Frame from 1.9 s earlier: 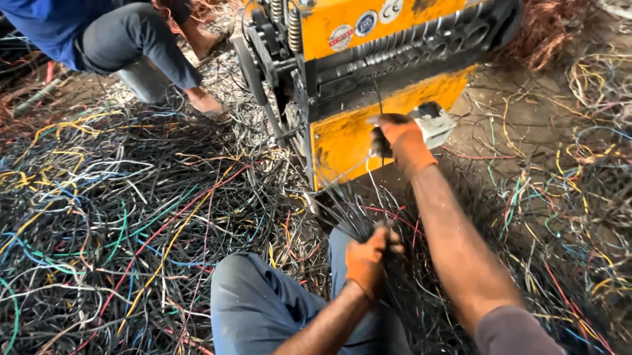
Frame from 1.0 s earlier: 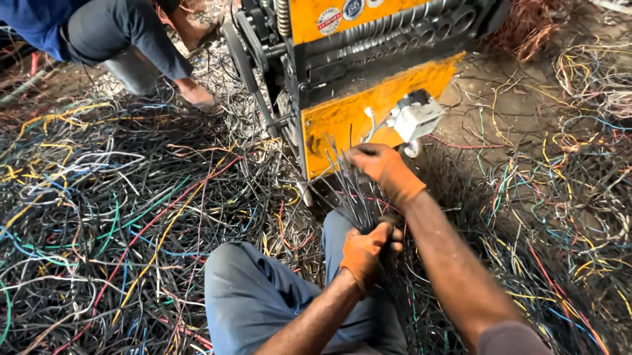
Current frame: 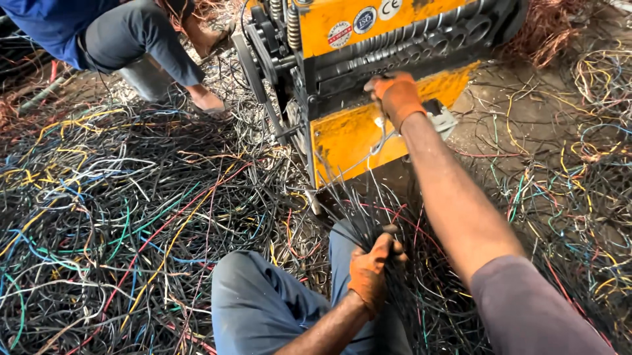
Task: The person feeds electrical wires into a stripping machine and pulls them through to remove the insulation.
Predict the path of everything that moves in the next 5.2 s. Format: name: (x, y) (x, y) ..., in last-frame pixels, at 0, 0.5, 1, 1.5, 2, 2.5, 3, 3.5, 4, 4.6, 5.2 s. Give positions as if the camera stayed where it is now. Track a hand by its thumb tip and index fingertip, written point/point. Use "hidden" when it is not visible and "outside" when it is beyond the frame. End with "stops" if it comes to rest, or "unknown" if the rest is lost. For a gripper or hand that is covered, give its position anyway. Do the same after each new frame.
bundle of black wires: (371, 233) (373, 232) (374, 229) (375, 227) (373, 235) (379, 233) (377, 235) (371, 238) (366, 232) (383, 247) (373, 235)
single black wire: hidden hidden hidden (376, 189) (386, 157) hidden hidden hidden hidden hidden hidden
single black wire: hidden hidden hidden hidden hidden (368, 143) (389, 120) (378, 122) (387, 118) hidden hidden
single black wire: hidden hidden hidden hidden hidden hidden hidden hidden hidden (417, 169) (388, 112)
left hand: (388, 236)/(393, 231) (392, 236)/(395, 232) (392, 234)/(396, 230) (396, 236)/(399, 236) (394, 240)/(398, 233) (396, 239)/(400, 236) (393, 240)/(399, 234) (388, 239)/(392, 232) (385, 234)/(390, 228) (401, 247)/(407, 243) (391, 235)/(396, 230)
right hand: (375, 83)/(371, 88) (372, 100)/(367, 103) (375, 108)/(371, 109) (378, 178)/(374, 188) (383, 118)/(374, 122) (369, 133)/(363, 134) (388, 121)/(379, 121) (376, 93)/(368, 96) (382, 120)/(379, 123) (427, 117)/(415, 128) (393, 113)/(383, 114)

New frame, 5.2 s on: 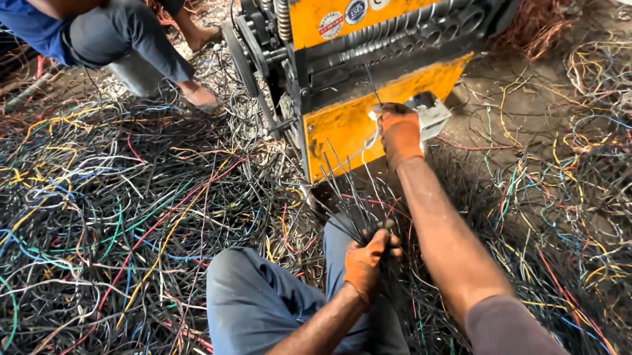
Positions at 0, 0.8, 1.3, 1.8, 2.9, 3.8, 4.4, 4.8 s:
single black wire: hidden hidden (358, 186) (383, 143) hidden hidden hidden hidden
single black wire: hidden hidden hidden hidden hidden (380, 98) (379, 112) hidden
right hand: (385, 107)/(375, 109) (374, 107)/(371, 109) (360, 170)/(355, 178) (386, 101)/(378, 111) (380, 104)/(369, 108) (369, 103)/(363, 107) (369, 118)/(368, 122) (380, 193)/(378, 206)

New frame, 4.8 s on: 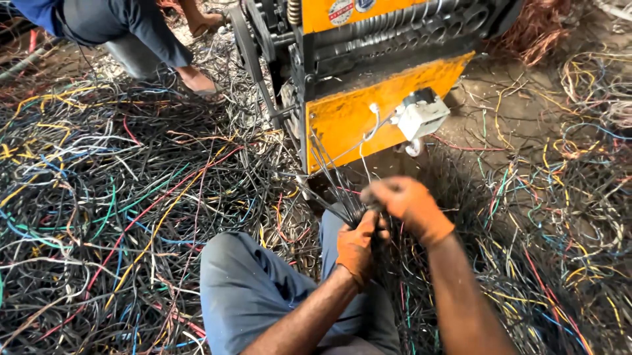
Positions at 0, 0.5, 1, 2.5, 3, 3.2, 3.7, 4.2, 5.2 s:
single black wire: hidden hidden hidden hidden (376, 158) (369, 177) (377, 116) (374, 107) hidden
left hand: (374, 211)/(380, 216) (378, 219)/(383, 214) (377, 219)/(383, 216) (378, 213)/(383, 216) (378, 215)/(385, 212) (375, 215)/(381, 212) (374, 214)/(378, 208) (377, 211)/(381, 207) (371, 199)/(375, 200)
right hand: (375, 180)/(373, 193) (372, 78)/(365, 92) (370, 67)/(365, 75) (370, 203)/(368, 211) (386, 143)/(376, 154) (382, 156)/(372, 160) (367, 94)/(364, 92) (366, 66)/(365, 74) (356, 85)/(352, 89)

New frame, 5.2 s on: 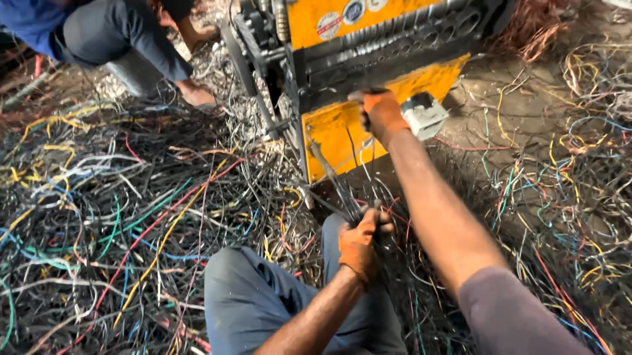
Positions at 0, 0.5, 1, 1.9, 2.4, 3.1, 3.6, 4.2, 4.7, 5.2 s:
bundle of black wires: (355, 213) (357, 218) (366, 222) (365, 220) (365, 216) (365, 217) (359, 218) (360, 219) (360, 215) (365, 217)
single black wire: hidden hidden hidden (381, 122) (381, 101) hidden hidden hidden hidden hidden
single black wire: hidden hidden hidden hidden hidden hidden (378, 117) (386, 120) (388, 104) hidden
left hand: (376, 208)/(379, 209) (378, 215)/(381, 211) (385, 220)/(392, 216) (384, 219)/(389, 214) (384, 217)/(391, 210) (387, 224)/(394, 219) (377, 218)/(383, 211) (381, 219)/(387, 213) (385, 214)/(388, 211) (386, 215)/(390, 213)
right hand: (359, 93)/(355, 97) (374, 143)/(367, 144) (377, 112)/(365, 114) (369, 79)/(361, 85) (375, 110)/(367, 110) (367, 142)/(359, 151) (373, 101)/(366, 106) (377, 80)/(371, 86) (377, 110)/(373, 114) (374, 114)/(368, 115)

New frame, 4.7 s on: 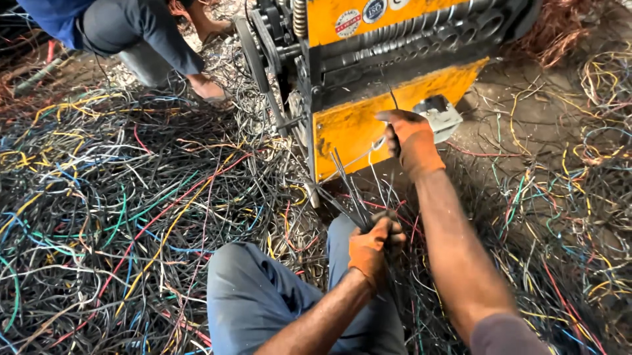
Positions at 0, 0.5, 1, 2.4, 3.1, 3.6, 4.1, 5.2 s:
bundle of black wires: (365, 219) (370, 221) (367, 221) (368, 224) (363, 221) (362, 231) (361, 220) (367, 234)
single black wire: hidden hidden hidden hidden hidden (406, 159) (392, 105) hidden
left hand: (390, 219)/(393, 217) (391, 220)/(395, 218) (387, 224)/(400, 226) (388, 222)/(393, 214) (384, 223)/(392, 215) (385, 228)/(394, 221) (383, 218)/(390, 210) (390, 233)/(400, 224)
right hand: (385, 114)/(381, 118) (382, 118)/(376, 119) (368, 192)/(367, 194) (381, 91)/(376, 92) (374, 154)/(374, 155) (418, 98)/(402, 110) (389, 110)/(377, 112) (394, 149)/(388, 147)

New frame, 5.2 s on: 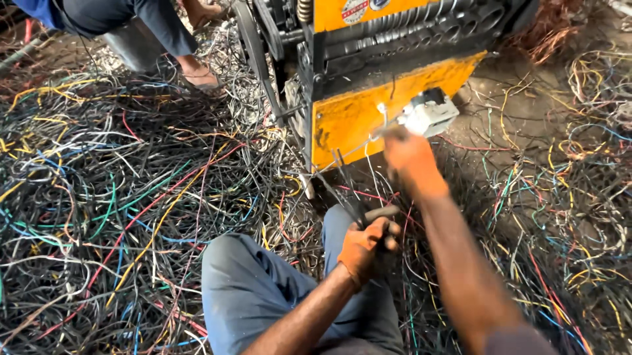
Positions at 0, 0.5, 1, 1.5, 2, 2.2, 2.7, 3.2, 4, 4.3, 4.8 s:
single black wire: hidden (354, 165) (382, 160) (417, 146) (381, 91) (378, 93) (395, 85) (385, 85) hidden hidden hidden
single black wire: hidden hidden hidden hidden hidden hidden hidden hidden hidden (371, 178) (386, 95)
left hand: (384, 217)/(394, 208) (390, 216)/(392, 219) (379, 208)/(382, 214) (369, 210)/(378, 205) (372, 210)/(379, 206) (374, 207)/(377, 204) (380, 205)/(386, 198) (380, 204)/(385, 197) (383, 215)/(391, 208) (385, 209)/(390, 213) (383, 216)/(391, 207)
right hand: (389, 134)/(383, 131) (361, 164)/(351, 173) (381, 161)/(373, 166) (434, 116)/(420, 128) (382, 94)/(376, 94) (381, 93)/(375, 94) (394, 81)/(390, 81) (385, 91)/(376, 92) (400, 142)/(387, 141) (365, 183)/(359, 187) (383, 104)/(378, 98)

